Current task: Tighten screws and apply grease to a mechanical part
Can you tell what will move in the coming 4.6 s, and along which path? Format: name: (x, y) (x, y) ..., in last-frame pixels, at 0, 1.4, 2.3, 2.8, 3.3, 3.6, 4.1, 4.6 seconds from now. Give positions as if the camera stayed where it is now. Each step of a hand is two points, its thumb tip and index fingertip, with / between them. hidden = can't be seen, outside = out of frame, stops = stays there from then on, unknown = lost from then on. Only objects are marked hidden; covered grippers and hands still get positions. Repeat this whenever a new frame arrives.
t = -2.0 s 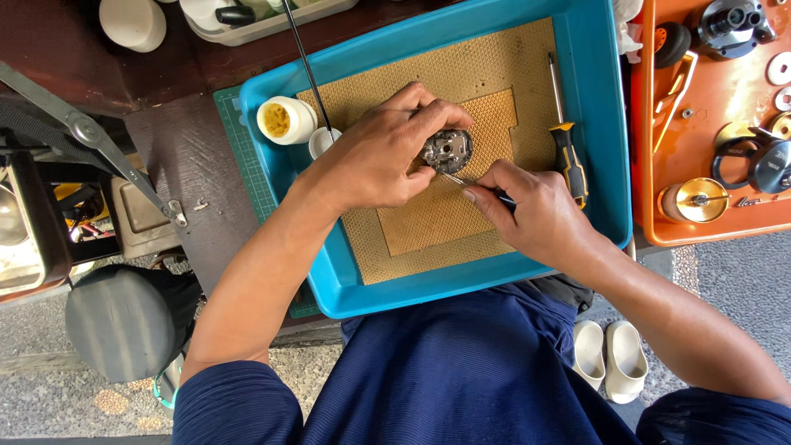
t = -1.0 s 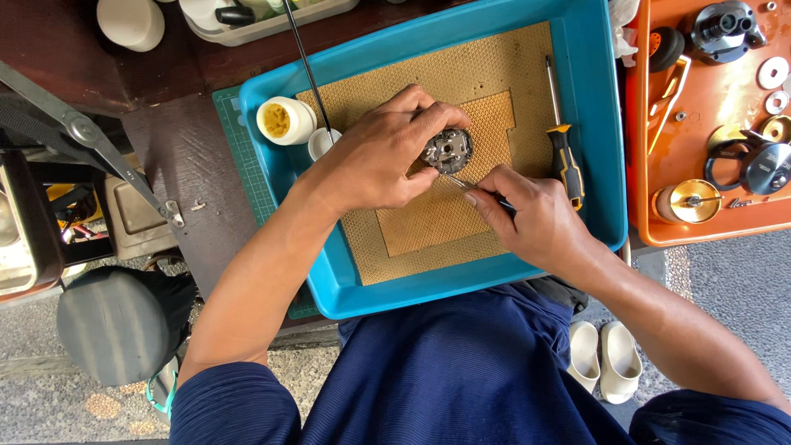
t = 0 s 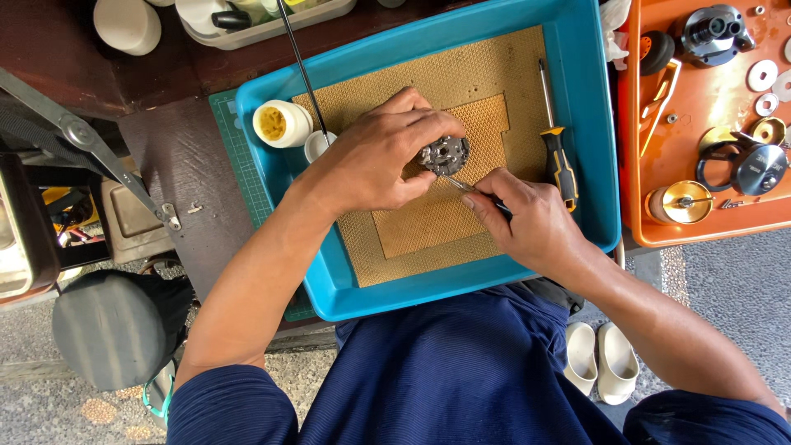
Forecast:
small needle-nose pliers: (481, 195) (482, 189) (477, 184) (483, 184) (483, 178) (481, 176) (470, 174) (468, 172)
left hand: (430, 175)/(461, 136) (437, 178)/(450, 154) (434, 180)/(452, 144) (426, 156)/(446, 145) (439, 168)/(450, 141) stops
right hand: (469, 200)/(482, 200) (468, 189)/(484, 183) (482, 191)/(476, 170) (491, 193)/(486, 171) (502, 170)/(493, 168) (480, 181)/(475, 156) (490, 178)/(468, 156) (489, 175)/(469, 157)

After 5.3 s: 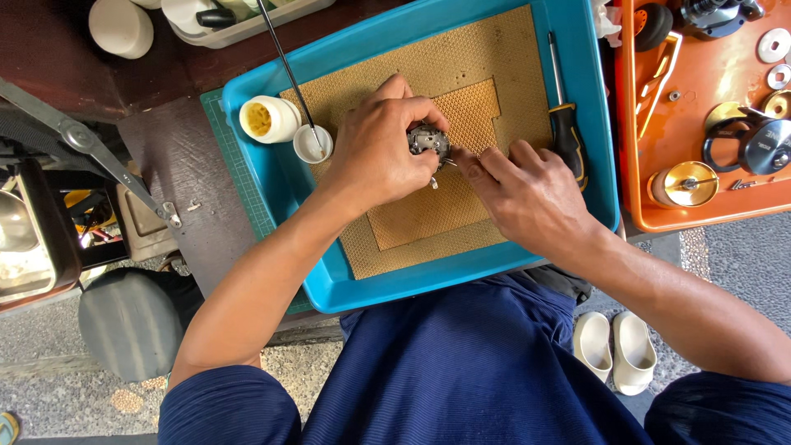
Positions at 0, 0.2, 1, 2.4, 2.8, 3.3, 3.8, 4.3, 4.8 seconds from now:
round metal fishing reel mechanism: (428, 145) (428, 144) (430, 142) (430, 141) (428, 142) (427, 150) (434, 155) (389, 200) (377, 204)
small needle-nose pliers: (459, 163) (459, 164) (460, 164) (459, 159) (457, 158) (499, 159) (516, 146) (239, 62) outside
left hand: (431, 153)/(443, 133) (432, 152)/(442, 132) (435, 155)/(444, 136) (435, 156)/(445, 136) (434, 156)/(444, 135) (429, 157)/(443, 124) (400, 198)/(450, 118) (403, 228)/(377, 181) (391, 228)/(362, 183)
right hand: (482, 176)/(460, 147) (483, 179)/(461, 148) (480, 174)/(460, 147) (486, 177)/(461, 151) (482, 175)/(460, 149) (485, 162)/(488, 147) (497, 136)/(494, 126) (244, 56)/(248, 51) outside

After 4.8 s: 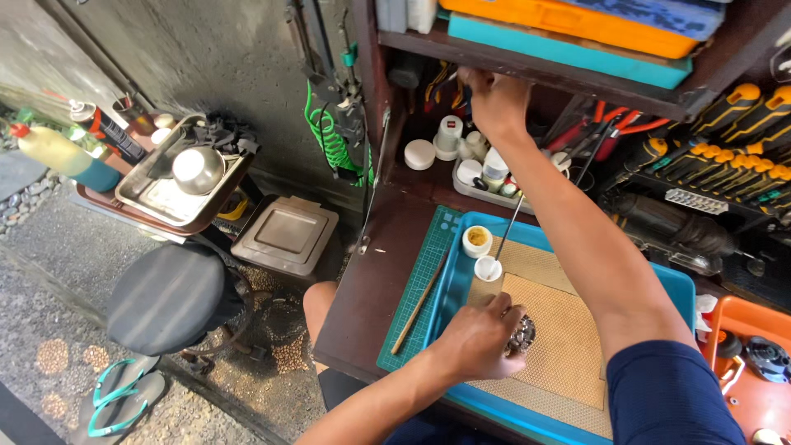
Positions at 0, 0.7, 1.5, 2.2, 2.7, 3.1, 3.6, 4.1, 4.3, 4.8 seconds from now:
round metal fishing reel mechanism: (520, 334) (515, 332) (561, 344) (561, 331) (570, 331) stops
thin black brush: (510, 222) (510, 222) (515, 230) (535, 213) (701, 364) (653, 385) (658, 388) (645, 381) (639, 372) (629, 374)
left hand: (520, 356)/(518, 315) (507, 356)/(510, 317) (548, 347)/(567, 331) (546, 332)/(540, 324) (571, 357)/(558, 309) (577, 350)/(575, 312) (574, 347)/(580, 313) (571, 346)/(579, 315) stops
right hand: (466, 69)/(466, 70) (464, 65)/(484, 56) (507, 246)/(505, 247) (503, 230)/(513, 235) (664, 348)/(644, 360) (620, 360)/(619, 357) (625, 359)/(624, 356) (616, 348)/(611, 344) (610, 345)/(606, 340) (603, 346)/(594, 344)

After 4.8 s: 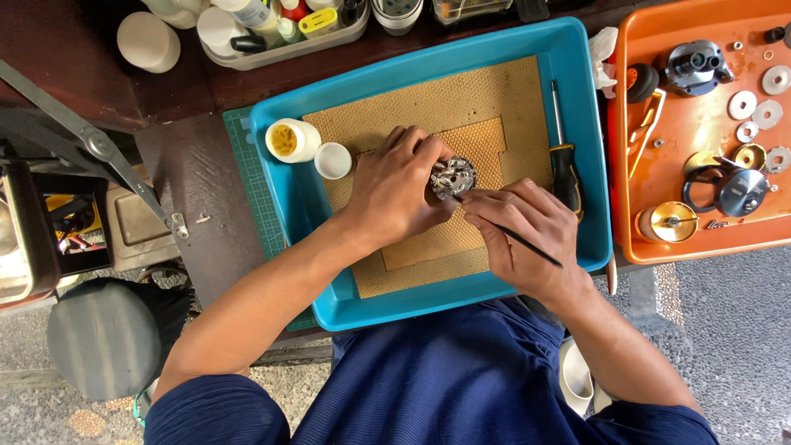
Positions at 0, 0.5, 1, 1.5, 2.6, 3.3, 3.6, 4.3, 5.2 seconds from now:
round metal fishing reel mechanism: (452, 179) (453, 180) (451, 180) (452, 180) (450, 180) (449, 180) (449, 181) (418, 218) (389, 202)
thin black brush: (508, 231) (509, 228) (531, 209) (535, 212) (537, 218) (549, 207) (551, 211) (373, 126) (289, 119)
left hand: (450, 203)/(446, 158) (453, 206)/(447, 160) (451, 203)/(445, 158) (449, 205)/(445, 159) (458, 204)/(444, 157) (453, 206)/(443, 158) (454, 207)/(442, 157) (428, 238)/(394, 212) (398, 225)/(366, 190)
right hand: (472, 208)/(463, 208) (467, 202)/(461, 200) (489, 190)/(483, 193) (489, 190)/(485, 195) (498, 191)/(490, 196) (510, 181)/(507, 188) (507, 187)/(506, 195) (374, 120)/(378, 115) (365, 75)/(395, 65)

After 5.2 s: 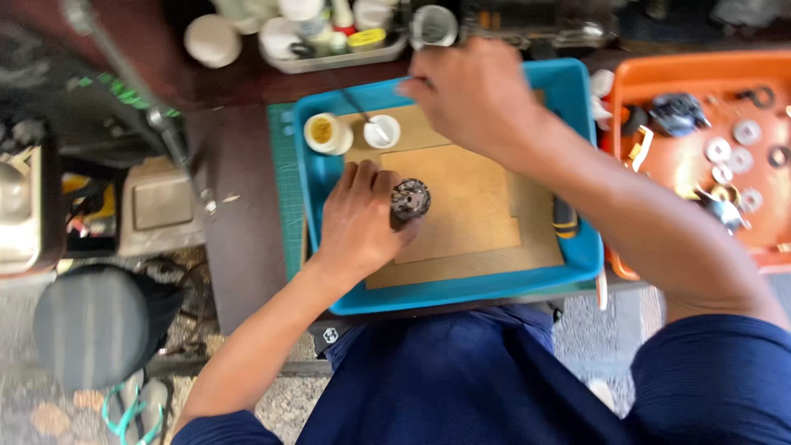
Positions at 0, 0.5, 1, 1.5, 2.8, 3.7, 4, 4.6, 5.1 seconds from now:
round metal fishing reel mechanism: (409, 199) (471, 197) (482, 189) (479, 185) (472, 188) (469, 185) stops
black and yellow screwdriver: (561, 201) (567, 168) (581, 204) (563, 196) (503, 180) (531, 187) (533, 194) stops
left hand: (414, 222)/(391, 186) (456, 214)/(477, 174) (478, 213)/(481, 175) (476, 212)/(477, 166) (470, 216)/(466, 171) (469, 208)/(460, 173) (471, 210)/(460, 174) (462, 200)/(463, 174) (458, 193)/(463, 169)
right hand: (403, 86)/(429, 81) (542, 209)/(570, 180) (567, 222)/(575, 212) (549, 211)/(562, 207) (532, 180)/(539, 207) (555, 180)/(556, 201) (513, 208)/(564, 209) (509, 211)/(558, 213) (555, 194)/(548, 206)

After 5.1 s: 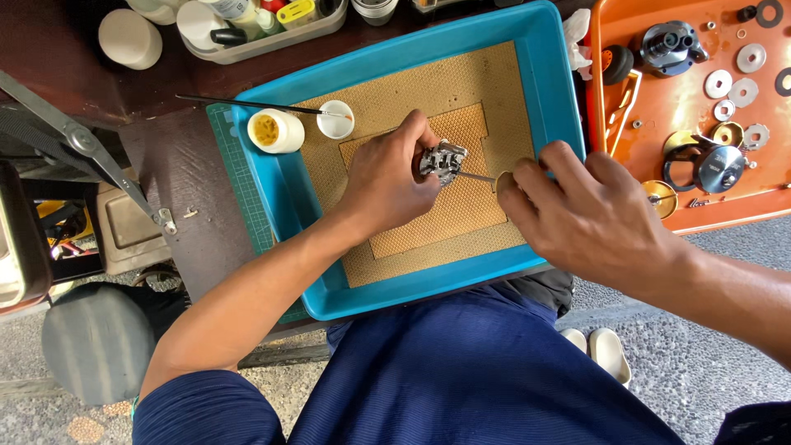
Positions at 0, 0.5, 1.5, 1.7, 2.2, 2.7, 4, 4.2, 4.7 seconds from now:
black and yellow screwdriver: (501, 183) (498, 183) (480, 176) (468, 173) (476, 176) (488, 179) (492, 181) (496, 183) (570, 182)
left hand: (428, 176)/(431, 150) (430, 176)/(429, 153) (430, 176)/(428, 158) (431, 180)/(430, 157) (430, 182)/(430, 159) (428, 185)/(433, 154) (436, 168)/(430, 150) (439, 170)/(436, 152) (437, 174)/(447, 149)
right hand: (531, 172)/(525, 185) (523, 177)/(529, 192) (506, 169)/(520, 195) (520, 164)/(516, 186) (505, 169)/(520, 198) (516, 171)/(526, 202) (518, 177)/(527, 208) (524, 178)/(531, 205) (576, 191)/(580, 173)

